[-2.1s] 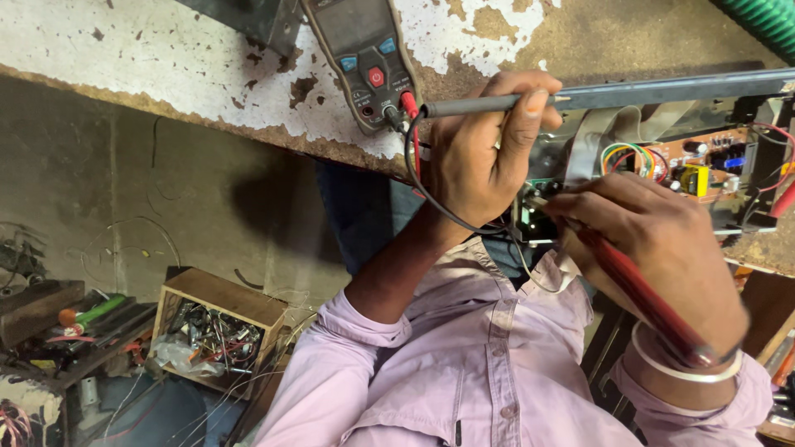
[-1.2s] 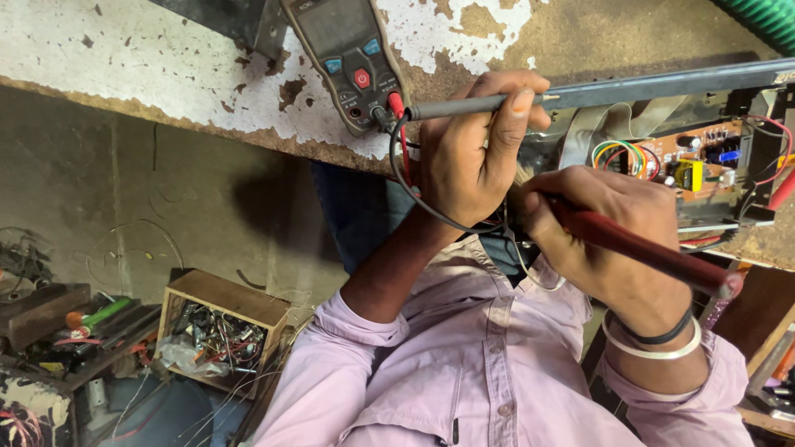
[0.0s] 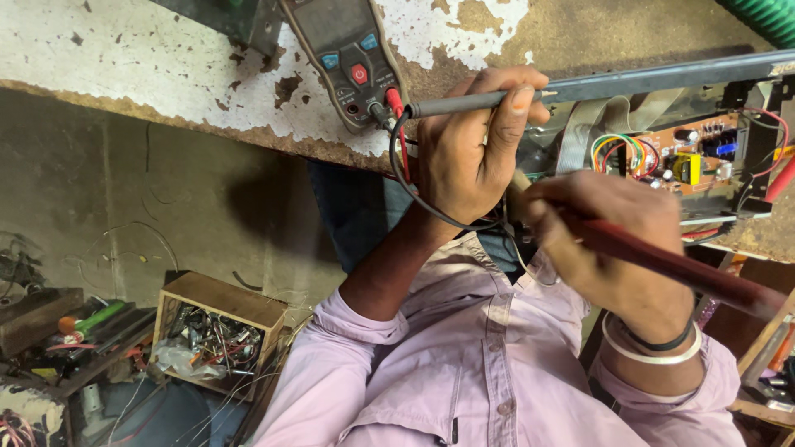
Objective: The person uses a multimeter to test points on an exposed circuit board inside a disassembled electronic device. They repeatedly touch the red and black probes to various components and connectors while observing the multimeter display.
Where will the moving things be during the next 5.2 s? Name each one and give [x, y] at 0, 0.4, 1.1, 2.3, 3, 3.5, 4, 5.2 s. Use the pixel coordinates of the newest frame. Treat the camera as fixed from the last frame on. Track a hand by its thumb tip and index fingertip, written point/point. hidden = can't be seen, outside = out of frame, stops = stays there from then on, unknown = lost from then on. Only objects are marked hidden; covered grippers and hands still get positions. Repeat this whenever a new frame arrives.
paintbrush with dark red handle: [646, 251] [619, 251] [646, 269] [763, 191] [741, 228] outside outside hidden
opened electronic device with circuit boards: [652, 149] [649, 152] [647, 155] [669, 118] [669, 137] [672, 137] [678, 133] [666, 145]
left hand: [523, 89]/[532, 88] [524, 91]/[535, 89] [525, 92]/[534, 87] [523, 81]/[531, 75] [526, 81]/[533, 76] [533, 88]/[540, 76] [533, 83]/[541, 70] [528, 91]/[528, 81]
right hand: [535, 205]/[538, 199] [531, 203]/[533, 192] [536, 204]/[538, 195] [696, 180]/[674, 176] [647, 233]/[654, 211] [669, 230]/[677, 200] [658, 196]/[669, 162] outside

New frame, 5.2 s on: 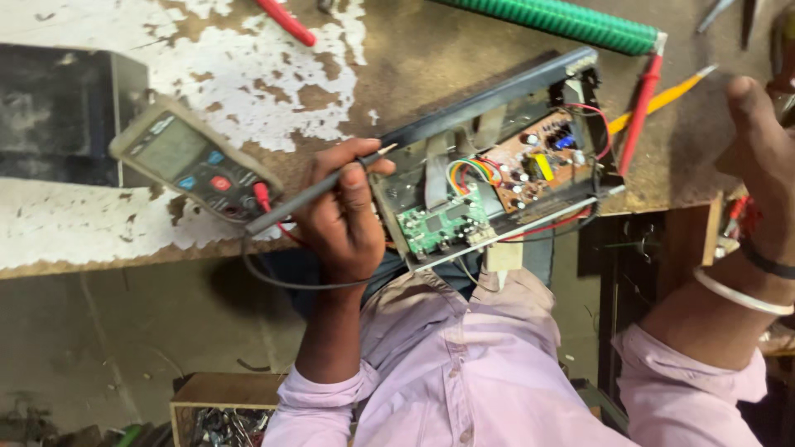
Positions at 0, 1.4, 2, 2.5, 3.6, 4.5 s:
black multimeter probe: [314, 191] [353, 244] [375, 258] [387, 262] [418, 234] [412, 281]
red multimeter probe: [641, 109] [533, 255] [639, 115] [621, 145] [590, 166] [590, 173]
opened electronic device with circuit boards: [494, 164] [481, 167] [467, 149] [472, 146] stops
left hand: [351, 167]/[366, 147] [417, 232]/[408, 203] [438, 253]/[416, 240] [445, 243]/[423, 237] [468, 220]/[425, 232] [468, 234]/[435, 239]
right hand: [747, 90]/[745, 103] [531, 269]/[536, 234] [661, 173]/[632, 134] [639, 168]/[613, 135] [614, 162]/[591, 151] [606, 164]/[586, 168]

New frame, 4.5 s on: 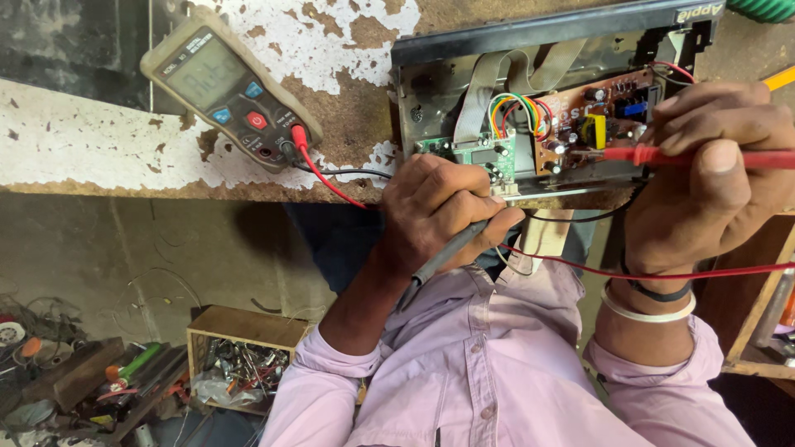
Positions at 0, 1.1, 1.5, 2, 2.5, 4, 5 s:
black multimeter probe: [450, 251] [466, 245] [465, 246] [464, 247] [461, 248] [457, 250] [447, 253]
red multimeter probe: [689, 158] [643, 158] [644, 155] [651, 188] [633, 192] [699, 199] [668, 184]
right hand: [713, 149]/[677, 152] [631, 147]/[617, 146] [630, 146]/[620, 153] [728, 184]/[667, 195] [708, 192]/[652, 192] [686, 183]/[637, 189] [641, 160]/[616, 161]

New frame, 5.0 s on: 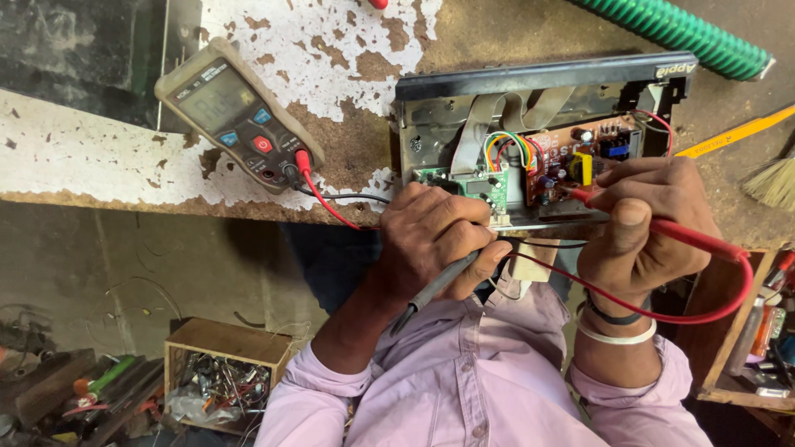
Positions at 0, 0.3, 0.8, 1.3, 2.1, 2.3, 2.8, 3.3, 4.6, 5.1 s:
red multimeter probe: [652, 223] [638, 212] [637, 208] [672, 222] [651, 212] [650, 212] [648, 211] [645, 208] [650, 214] [648, 197]
left hand: [508, 242]/[479, 238] [510, 244]/[480, 243] [513, 246]/[483, 244] [514, 247]/[481, 242] [514, 249]/[483, 244] [513, 250]/[481, 243] [513, 247]/[479, 241] [511, 245]/[481, 244] [501, 262]/[469, 259] [507, 253]/[477, 249]
right hand: [629, 202]/[605, 198] [610, 189]/[590, 194] [608, 184]/[591, 196] [647, 206]/[617, 203] [626, 187]/[604, 189] [623, 183]/[601, 190] [617, 184]/[600, 187] [622, 182]/[601, 190] [621, 183]/[604, 180] [622, 173]/[605, 178]

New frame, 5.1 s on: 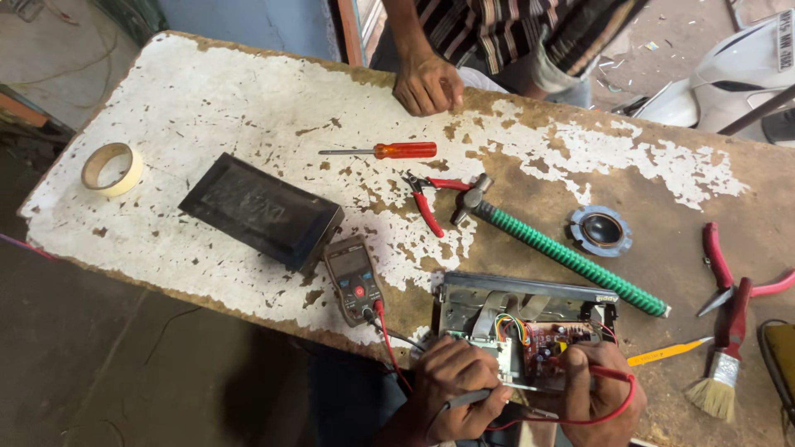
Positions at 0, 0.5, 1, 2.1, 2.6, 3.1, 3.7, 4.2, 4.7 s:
black multimeter probe: [470, 399] [463, 405] [465, 414] [477, 410] stops
red multimeter probe: [596, 370] [599, 377] [604, 380] [592, 391] [590, 392] [589, 392] [590, 396] stops
right hand: [577, 350]/[569, 355] [576, 352]/[569, 360] [584, 360]/[574, 369] [566, 367]/[564, 379] stops

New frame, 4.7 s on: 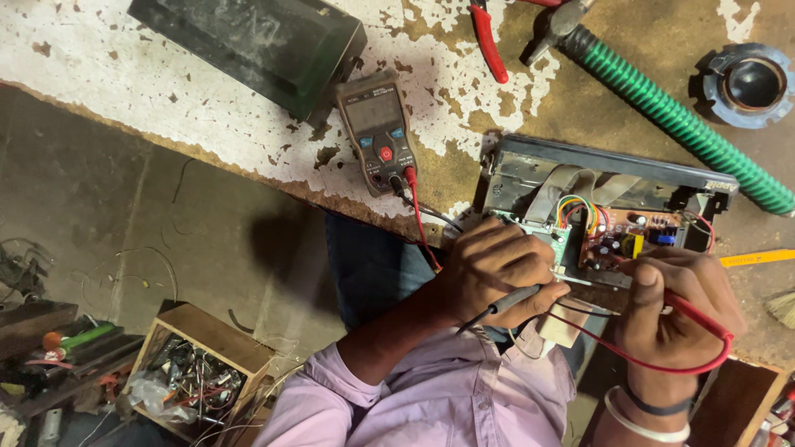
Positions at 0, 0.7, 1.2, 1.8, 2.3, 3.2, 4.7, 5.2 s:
black multimeter probe: [515, 298] [499, 294] [503, 292] [503, 293] [509, 291] stops
red multimeter probe: [676, 302] [666, 325] [659, 315] [658, 307] [652, 310] [646, 310] [640, 321] [645, 324]
right hand: [647, 267]/[637, 271] [643, 296]/[659, 288] [632, 291]/[642, 274] [628, 279]/[636, 267] [613, 278]/[631, 276] [609, 279]/[625, 282] [606, 278]/[619, 288] [605, 276]/[622, 289]

